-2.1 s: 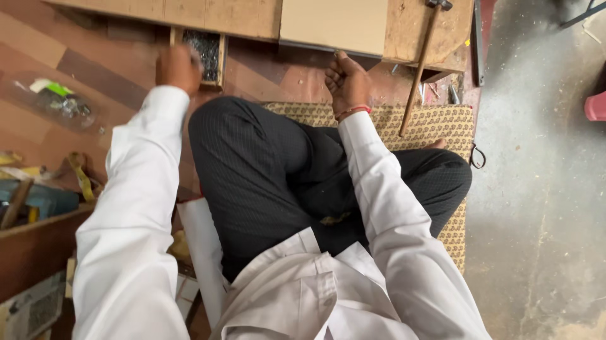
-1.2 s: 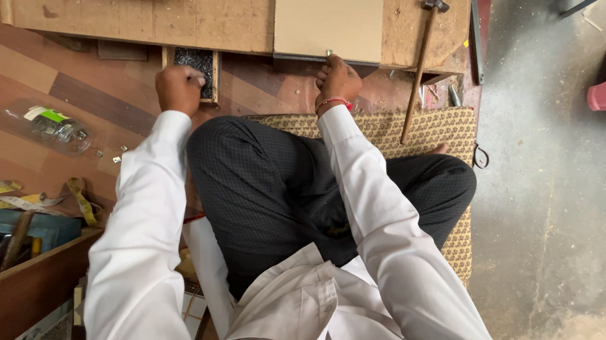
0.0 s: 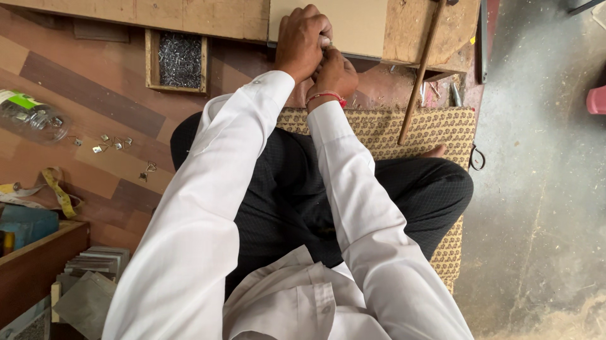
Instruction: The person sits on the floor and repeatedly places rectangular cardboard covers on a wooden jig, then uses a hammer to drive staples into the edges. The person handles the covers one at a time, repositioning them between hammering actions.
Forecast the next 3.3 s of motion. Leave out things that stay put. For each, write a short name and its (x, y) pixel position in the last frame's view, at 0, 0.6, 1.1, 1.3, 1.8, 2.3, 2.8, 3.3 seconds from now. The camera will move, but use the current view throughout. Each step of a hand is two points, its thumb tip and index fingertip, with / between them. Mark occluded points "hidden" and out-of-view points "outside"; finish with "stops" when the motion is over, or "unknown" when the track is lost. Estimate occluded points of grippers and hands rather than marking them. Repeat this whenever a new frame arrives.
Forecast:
wooden-handled hammer: (422, 66) (422, 66) (422, 66) (422, 66) (422, 66) (422, 66) (398, 62) (404, 65)
left hand: (323, 37)/(326, 38) (330, 26)/(327, 26) (324, 37)/(324, 37) (325, 40)/(324, 42) (328, 46)/(326, 45) (321, 39)/(323, 43) (321, 40)/(322, 47) (321, 41)/(320, 49)
right hand: (335, 40)/(329, 43) (334, 46)/(327, 46) (330, 42)/(324, 44) (331, 46)/(324, 47) (328, 48)/(320, 47) (334, 46)/(330, 50) (388, 68)/(393, 67) (390, 91)/(380, 83)

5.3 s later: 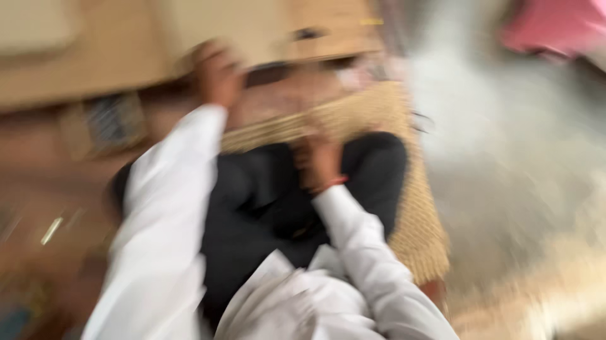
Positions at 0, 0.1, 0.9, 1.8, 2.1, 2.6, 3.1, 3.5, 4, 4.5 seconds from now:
wooden-handled hammer: (309, 94) (299, 94) (297, 98) (301, 104) (304, 110) stops
left hand: (244, 67)/(232, 67) (236, 67)/(231, 69) (233, 74)/(230, 73) (219, 78)/(213, 62) (123, 99)/(118, 97) (130, 122)/(133, 122) (124, 122)/(122, 124) (126, 95)/(125, 90) (231, 51)/(237, 54) (230, 53)/(235, 55)
right hand: (301, 131)/(298, 125) (299, 129)/(293, 126) (291, 128)/(292, 113) (296, 127)/(295, 117) (304, 122)/(298, 119) (319, 120)/(314, 119) (316, 121)/(312, 120) (313, 124)/(316, 117) (312, 125)/(316, 118) (302, 136)/(307, 121)

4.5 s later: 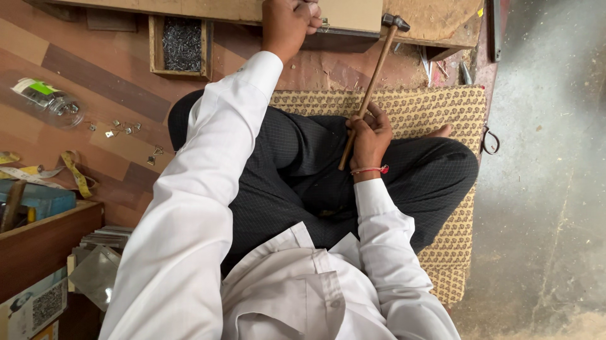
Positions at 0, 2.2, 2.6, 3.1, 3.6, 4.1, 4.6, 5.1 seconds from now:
wooden-handled hammer: (371, 89) (354, 76) (363, 64) (349, 76) (353, 80) (357, 84) (373, 83) (363, 84)
tan rectangular cardboard cover: (336, 10) (336, 10) (336, 10) (336, 10) (336, 10) (315, 14) (313, 11) (320, 18)
left hand: (312, 4)/(315, 7) (319, 16)/(321, 9) (314, 11)/(315, 5) (313, 13)/(320, 4) (307, 24)/(307, 21) (305, 12)/(306, 27) (287, 12)/(269, 5) (292, 17)/(278, 25)
right hand: (356, 117)/(366, 103) (357, 127)/(366, 103) (363, 119)/(373, 97) (360, 122)/(367, 98) (353, 130)/(362, 106) (358, 133)/(367, 108) (364, 128)/(378, 104) (360, 132)/(371, 107)

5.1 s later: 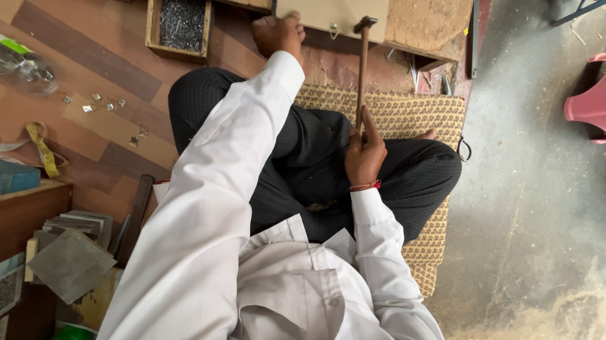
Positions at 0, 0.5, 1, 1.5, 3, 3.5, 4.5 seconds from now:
wooden-handled hammer: (362, 84) (338, 66) (330, 64) (320, 62) (453, 83) (371, 79) (322, 74)
tan rectangular cardboard cover: (331, 12) (331, 16) (331, 10) (330, 11) (339, 2) (330, 10) (335, 15)
left hand: (295, 11)/(280, 17) (315, 16)/(313, 24) (314, 16)/(310, 27) (316, 14)/(313, 25) (334, 26)/outside (313, 16)/(306, 28) (318, 15)/(274, 17)
right hand: (355, 130)/(367, 106) (347, 129)/(358, 107) (349, 129)/(356, 104) (351, 124)/(358, 102) (368, 121)/(384, 104) (350, 129)/(360, 107) (360, 127)/(364, 102)

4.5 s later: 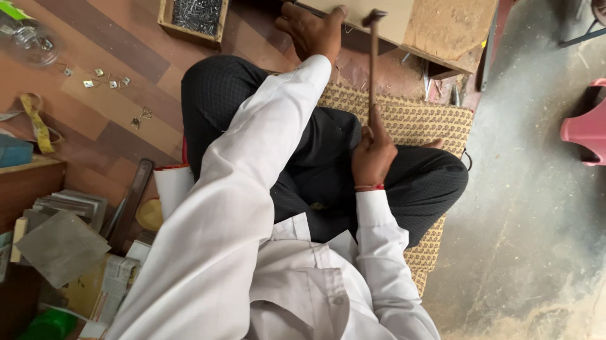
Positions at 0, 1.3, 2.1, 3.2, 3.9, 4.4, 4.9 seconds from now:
wooden-handled hammer: (373, 77) (380, 68) (405, 86) (387, 97) stops
tan rectangular cardboard cover: (358, 12) (358, 1) (352, 0) outside (378, 60) outside outside
small metal hanger clip: (347, 29) (347, 29) (346, 30) hidden (348, 119) hidden hidden
left hand: (340, 10)/(294, 7) (327, 2)/outside (322, 3)/(297, 12) (336, 7)/(334, 2) (353, 7)/(368, 12) outside unknown
right hand: (371, 131)/(379, 105) (372, 126)/(382, 102) (389, 119)/(399, 100) (413, 98)/(404, 84) (479, 69)/(465, 44) (453, 77)/(445, 70) (443, 68)/(436, 62)

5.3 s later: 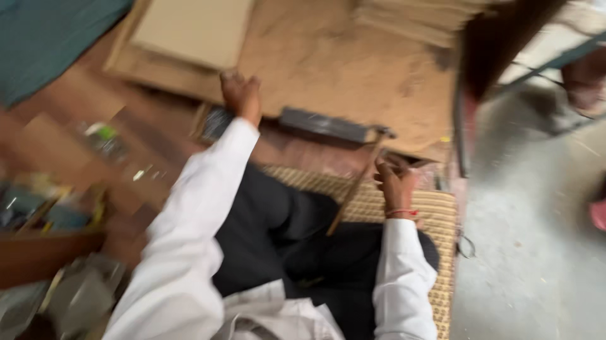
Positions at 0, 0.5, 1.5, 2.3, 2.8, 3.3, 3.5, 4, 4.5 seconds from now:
wooden-handled hammer: (358, 181) (390, 159) (394, 163) stops
tan rectangular cardboard cover: (197, 21) (197, 45) (288, 12) (331, 116) (329, 111) (325, 113) (327, 110) (309, 111) (309, 111)
small metal hanger clip: (151, 177) (151, 177) (151, 177) (151, 177) (151, 177) (151, 177) (151, 177) (151, 177) (207, 179)
left hand: (261, 74)/(246, 68) (222, 59)/(212, 65) (254, 66)/(250, 53) (302, 134)/(300, 111) (288, 123)/(293, 117) (288, 119)/(294, 112) (294, 114)/(295, 101) (242, 144)/(240, 127) (166, 175)/(165, 173)
right hand: (379, 163)/(386, 158) (387, 165)/(402, 153) (403, 153)/(412, 148) (365, 159)/(383, 142) (361, 139)/(365, 132) (350, 153)/(364, 129) (347, 155)/(363, 126) (328, 177)/(332, 164) (322, 184)/(327, 170)

